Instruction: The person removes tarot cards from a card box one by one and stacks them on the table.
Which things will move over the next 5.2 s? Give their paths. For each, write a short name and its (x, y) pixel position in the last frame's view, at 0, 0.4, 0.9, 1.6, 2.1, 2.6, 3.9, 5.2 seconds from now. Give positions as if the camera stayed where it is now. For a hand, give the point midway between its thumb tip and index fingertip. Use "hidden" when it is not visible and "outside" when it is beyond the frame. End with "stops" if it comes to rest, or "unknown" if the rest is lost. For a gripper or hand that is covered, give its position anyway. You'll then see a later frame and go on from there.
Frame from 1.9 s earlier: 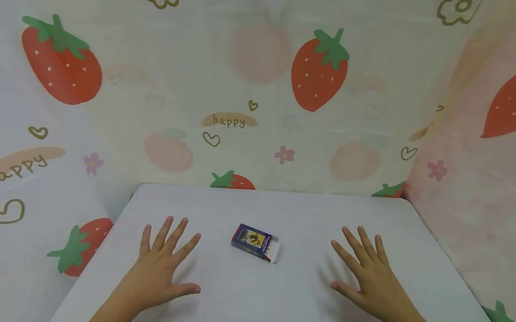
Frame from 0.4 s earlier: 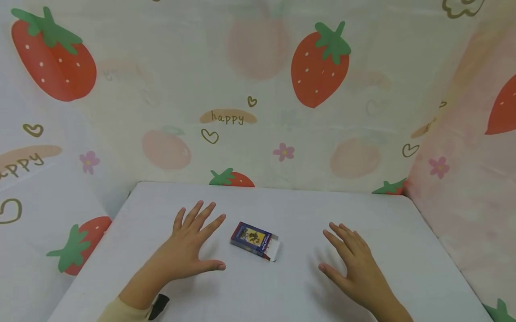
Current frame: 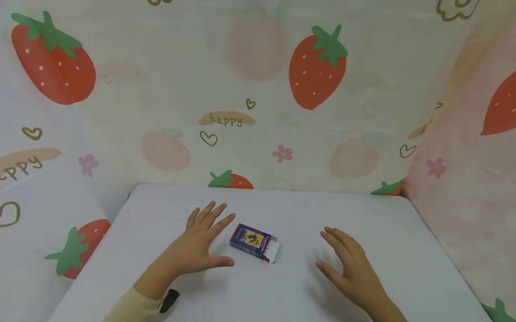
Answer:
blue tarot card box: (250, 240) (250, 240) (250, 240) (250, 240) (251, 241) (251, 241) (241, 263) (251, 273)
left hand: (233, 232) (242, 231) (248, 229) (250, 230) (248, 230) (247, 233) (239, 255) (249, 265)
right hand: (312, 242) (308, 242) (301, 242) (294, 242) (291, 244) (288, 247) (273, 255) (270, 262)

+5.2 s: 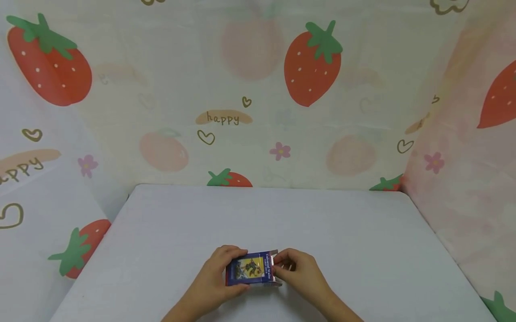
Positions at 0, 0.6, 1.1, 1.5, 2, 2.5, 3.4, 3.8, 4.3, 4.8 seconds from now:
blue tarot card box: (249, 269) (246, 268) (244, 266) (243, 264) (240, 263) stops
white tarot card with red-robed figure: hidden (274, 265) (275, 262) (274, 259) (277, 254) (285, 239) (295, 224) (294, 226) (292, 228) (291, 229)
left hand: (247, 262) (246, 260) (244, 259) (242, 258) (240, 257) (236, 255) stops
right hand: (269, 259) (272, 254) (274, 247) (280, 244) (288, 237) (297, 223) (298, 204) (293, 204) (286, 207) (284, 210)

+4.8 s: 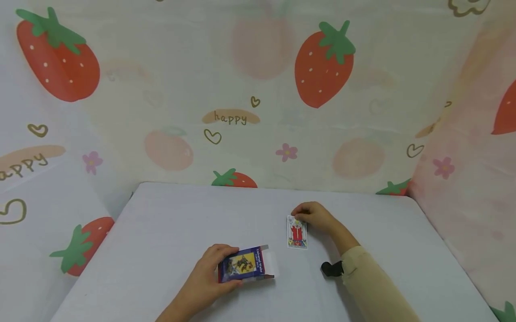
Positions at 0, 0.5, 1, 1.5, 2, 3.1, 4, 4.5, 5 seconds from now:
right hand: (289, 212) (287, 213) (292, 209) (293, 220) (291, 233) (275, 255) (266, 263) stops

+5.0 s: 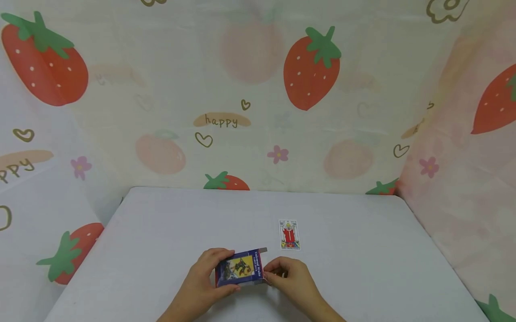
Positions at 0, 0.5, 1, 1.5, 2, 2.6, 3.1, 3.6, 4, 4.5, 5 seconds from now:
red-orange Emperor tarot card: hidden (261, 263) (263, 261) (264, 258) (265, 254) (269, 250) (273, 247) (281, 242) (285, 236) (288, 227) (287, 225)
right hand: (260, 266) (262, 263) (265, 259) (268, 253) (274, 248) (283, 240) (289, 234) (296, 229) (298, 222) (298, 211) (296, 206)

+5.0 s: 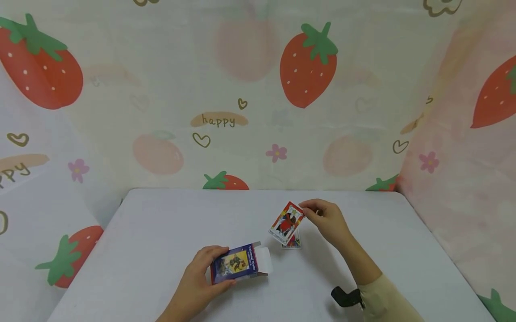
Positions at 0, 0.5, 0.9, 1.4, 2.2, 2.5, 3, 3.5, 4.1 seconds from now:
red-orange Emperor tarot card: (287, 224) (287, 225) (286, 228) (286, 230) (288, 231) stops
right hand: (295, 205) (293, 205) (290, 206) (288, 209) (287, 211) (286, 211) (285, 212) (285, 211) (289, 209)

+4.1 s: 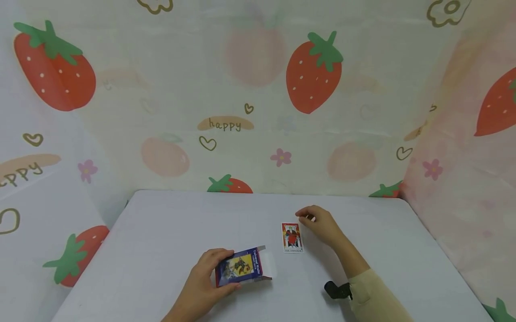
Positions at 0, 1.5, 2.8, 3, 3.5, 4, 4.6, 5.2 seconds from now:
blue tarot card box: (239, 267) (239, 267) (241, 269) (242, 271) (245, 272) (247, 269) (253, 264) (251, 263)
left hand: (238, 260) (238, 260) (239, 263) (240, 264) (242, 266) (243, 262) (248, 257) (244, 255)
right hand: (293, 213) (281, 246) (266, 262) (265, 263) (265, 265) (266, 264) (273, 258) (276, 254)

